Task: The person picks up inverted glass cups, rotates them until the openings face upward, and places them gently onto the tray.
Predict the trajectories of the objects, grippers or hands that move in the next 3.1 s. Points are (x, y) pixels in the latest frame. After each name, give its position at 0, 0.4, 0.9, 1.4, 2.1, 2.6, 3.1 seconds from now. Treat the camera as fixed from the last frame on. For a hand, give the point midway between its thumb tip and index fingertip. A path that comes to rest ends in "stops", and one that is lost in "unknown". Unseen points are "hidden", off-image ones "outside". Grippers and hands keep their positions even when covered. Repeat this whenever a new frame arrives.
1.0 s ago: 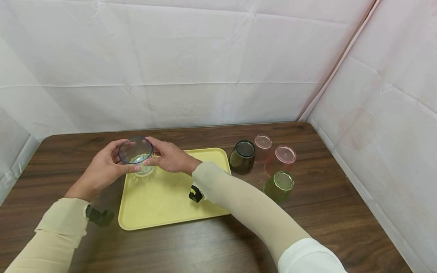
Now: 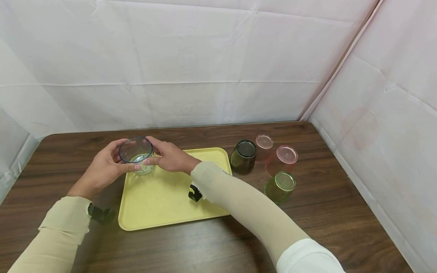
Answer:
left hand: (136, 150) (136, 150) (136, 151) (135, 147) (131, 149) (135, 153) (137, 162)
right hand: (143, 148) (143, 147) (143, 148) (145, 148) (151, 153) unknown

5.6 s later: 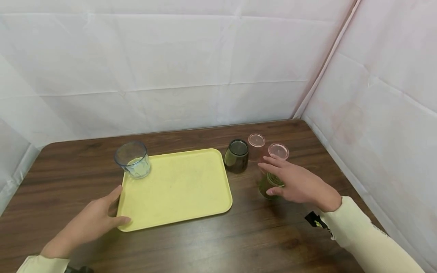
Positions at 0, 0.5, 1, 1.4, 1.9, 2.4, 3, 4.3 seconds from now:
light green glass: (272, 185) (272, 185) (271, 185) (272, 183) (272, 181) (271, 180) (268, 179) (254, 176)
right hand: (257, 176) (263, 180) (263, 180) (265, 177) (266, 175) (265, 174) (262, 174) (253, 175)

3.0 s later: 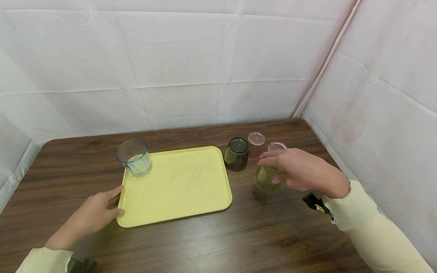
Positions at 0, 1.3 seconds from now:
light green glass: (268, 177) (254, 174)
right hand: (262, 172) (253, 173)

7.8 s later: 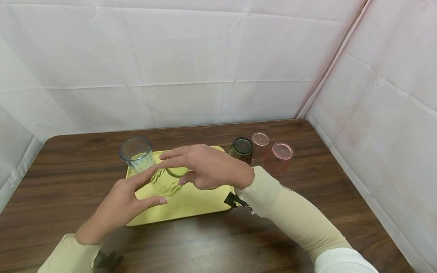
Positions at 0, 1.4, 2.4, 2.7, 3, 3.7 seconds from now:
light green glass: hidden (168, 168) (164, 164) (166, 160) (163, 160) (166, 158)

